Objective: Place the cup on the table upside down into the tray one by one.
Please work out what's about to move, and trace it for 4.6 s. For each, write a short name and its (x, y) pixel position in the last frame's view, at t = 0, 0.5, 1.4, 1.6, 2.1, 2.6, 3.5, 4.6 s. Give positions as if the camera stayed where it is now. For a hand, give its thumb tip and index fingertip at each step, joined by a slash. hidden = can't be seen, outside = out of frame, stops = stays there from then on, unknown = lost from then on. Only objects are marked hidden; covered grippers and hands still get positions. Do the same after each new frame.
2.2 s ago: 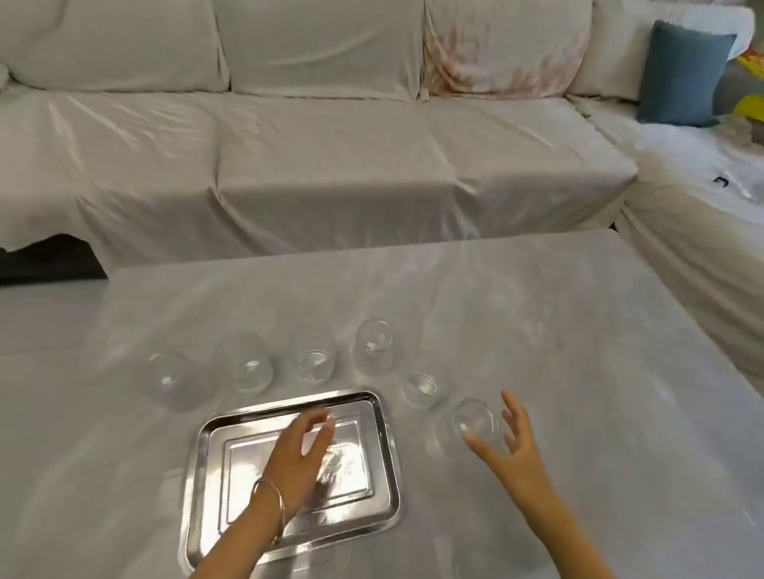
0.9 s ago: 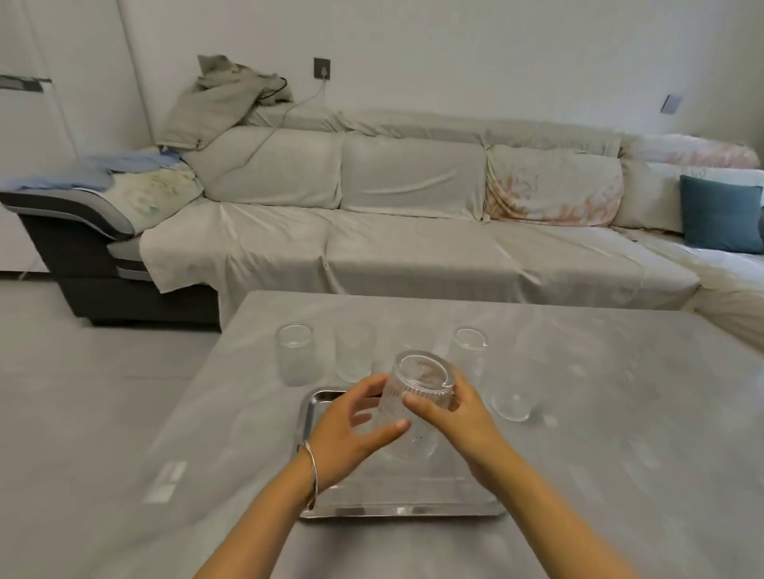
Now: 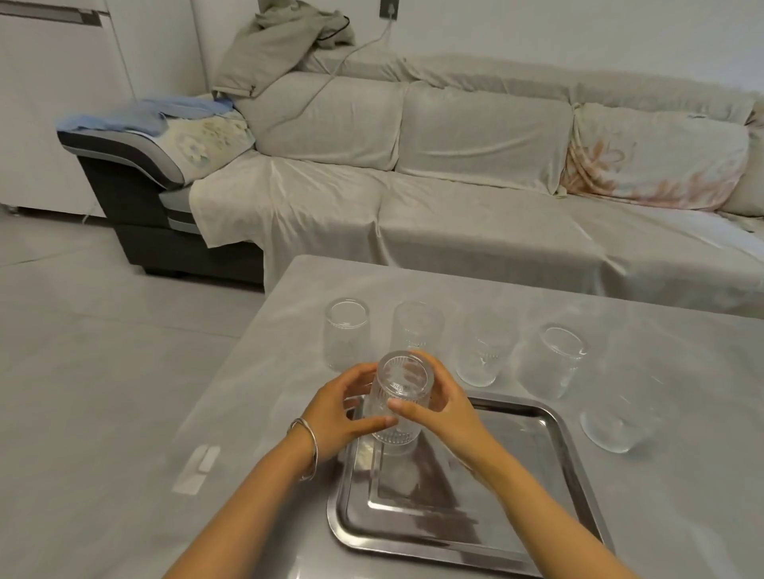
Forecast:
clear ribbed glass cup: (347, 333) (347, 333) (347, 333) (348, 333) (366, 274) (494, 319) (463, 410) (457, 415)
left hand: (401, 419)/(391, 368) (393, 421)/(383, 369) (348, 322)/(345, 297) (350, 324)/(346, 299) (367, 260)/(361, 228) (508, 307)/(500, 256) (435, 400)/(413, 351) (420, 329)/(401, 294)
right hand: (386, 406)/(402, 353) (388, 410)/(403, 356) (360, 310)/(358, 301) (358, 314)/(353, 299) (370, 273)/(374, 223) (482, 341)/(498, 257) (454, 430)/(477, 369) (434, 317)/(430, 318)

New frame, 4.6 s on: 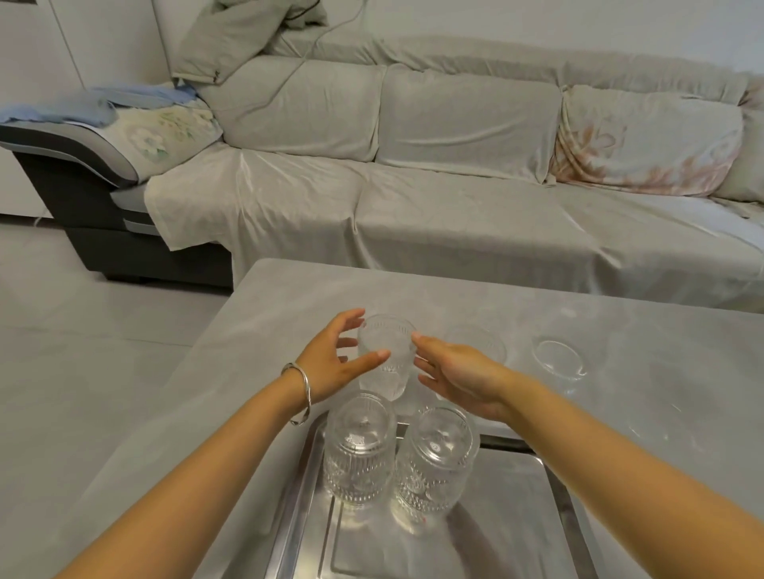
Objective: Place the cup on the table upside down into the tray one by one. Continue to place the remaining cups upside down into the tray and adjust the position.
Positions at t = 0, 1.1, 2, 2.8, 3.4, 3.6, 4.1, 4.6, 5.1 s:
clear ribbed glass cup: (386, 356) (466, 269) (596, 394) (516, 471) (514, 469) (515, 470) stops
clear ribbed glass cup: (663, 424) (663, 424) (663, 424) (663, 424) (663, 424) (663, 424) (663, 424) (646, 443) (700, 458)
left hand: (388, 352)/(367, 308) (468, 271)/(432, 197) (585, 431)/(549, 358) (481, 462)/(448, 397) (491, 465)/(453, 395) (491, 457)/(452, 391) (641, 418)/(603, 373) (693, 457)/(645, 380) (727, 439)/(671, 371)
right hand: (405, 337)/(404, 334) (516, 270)/(441, 269) (643, 412)/(588, 336) (508, 502)/(517, 427) (502, 501)/(513, 421) (522, 479)/(538, 402) (710, 458)/(720, 387) (642, 470)/(648, 419) (705, 492)/(695, 437)

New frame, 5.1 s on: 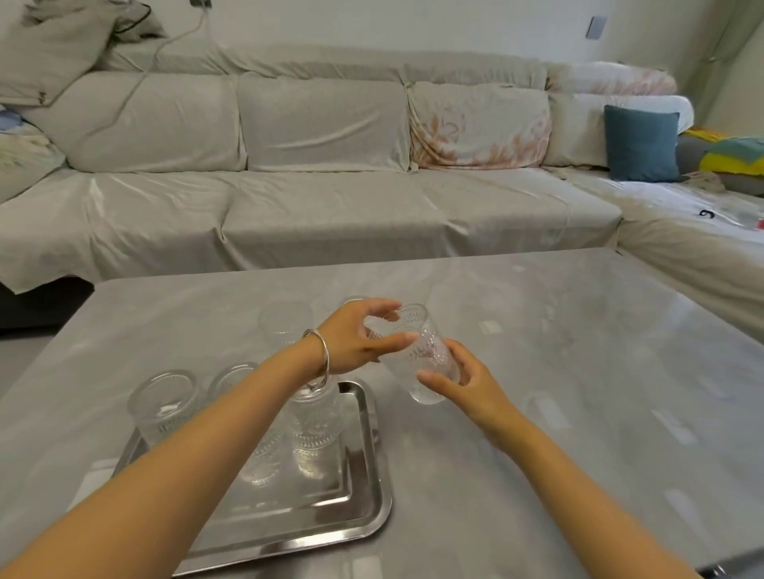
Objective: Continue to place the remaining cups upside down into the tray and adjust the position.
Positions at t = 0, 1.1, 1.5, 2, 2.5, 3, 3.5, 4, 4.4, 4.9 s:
clear ribbed glass cup: (417, 353) (84, 450) (122, 477) (152, 490) (147, 494) (156, 492) stops
clear ribbed glass cup: (288, 328) (288, 328) (288, 328) (288, 328) (288, 328) (288, 328) (288, 328) (290, 336) (279, 297) (233, 267)
left hand: (414, 333)/(403, 299) (51, 497)/(101, 420) (107, 524)/(116, 449) (139, 533)/(144, 457) (109, 500)/(145, 468) (98, 440)/(120, 435) (217, 309)/(213, 294) (306, 333)/(287, 292) (287, 289)/(261, 257) (168, 253)/(194, 251)
right hand: (413, 374)/(421, 341) (9, 498)/(121, 376) (78, 506)/(130, 414) (111, 520)/(148, 434) (146, 472)/(151, 451) (151, 454)/(156, 424) (298, 326)/(309, 301) (308, 319)/(308, 308) (305, 291)/(307, 283) (230, 263)/(250, 262)

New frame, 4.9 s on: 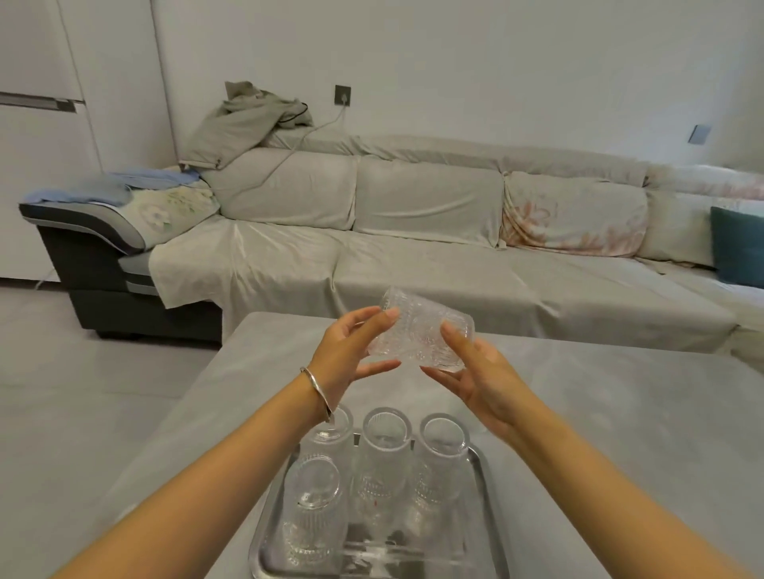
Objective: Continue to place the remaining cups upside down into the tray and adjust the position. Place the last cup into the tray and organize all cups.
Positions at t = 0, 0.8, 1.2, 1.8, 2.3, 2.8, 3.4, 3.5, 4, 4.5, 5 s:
clear ribbed glass cup: (421, 330) (415, 436) (403, 489) (388, 513) (383, 514) stops
clear ribbed glass cup: (472, 398) (472, 398) (472, 398) (472, 398) (472, 398) (472, 398) (472, 398) (472, 398) (476, 394) (493, 372) (489, 400)
left hand: (400, 316)/(388, 312) (329, 422)/(341, 398) (324, 462)/(334, 428) (327, 466)/(335, 430) (344, 492)/(329, 425) (321, 460)/(306, 414) (414, 353)/(414, 338) (436, 351)/(435, 339) (479, 386)/(470, 370) (495, 363)/(485, 339) (494, 387)/(481, 349)
right hand: (440, 330)/(427, 326) (413, 450)/(434, 392) (387, 509)/(418, 436) (364, 529)/(395, 457) (358, 528)/(389, 455) (379, 484)/(388, 452) (514, 368)/(506, 356) (516, 375)/(511, 362) (477, 402)/(482, 375) (490, 384)/(502, 344) (482, 421)/(498, 345)

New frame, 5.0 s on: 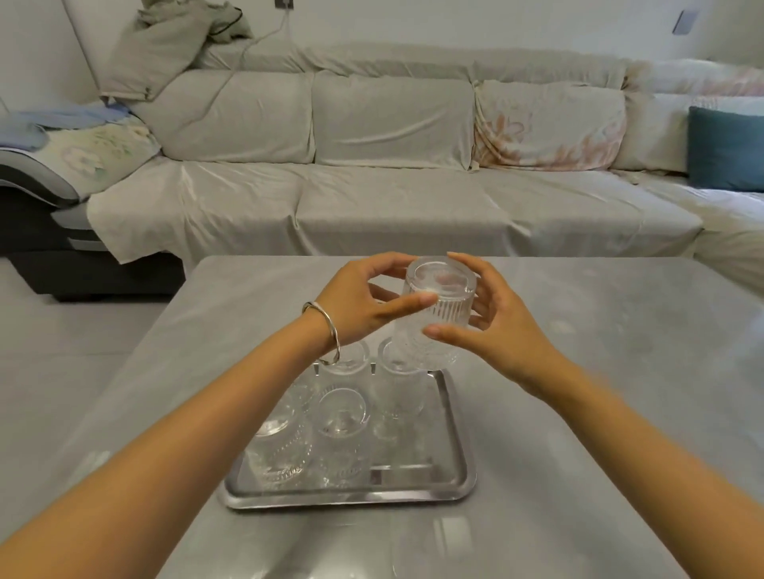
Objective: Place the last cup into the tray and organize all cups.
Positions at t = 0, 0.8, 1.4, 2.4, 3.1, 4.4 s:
clear ribbed glass cup: (298, 388) (298, 388) (298, 388) (282, 371) (283, 372) (281, 377)
clear ribbed glass cup: (434, 310) (415, 423) (406, 437) (409, 433) (409, 433) (403, 437)
left hand: (436, 295)/(429, 261) (358, 405)/(355, 362) (359, 405)/(356, 361) (281, 484)/(254, 366) (286, 476)/(262, 365) (336, 358)/(326, 321)
right hand: (427, 332)/(447, 256) (402, 441)/(426, 368) (392, 454)/(416, 381) (393, 478)/(426, 361) (394, 472)/(424, 362) (359, 361)/(360, 330)

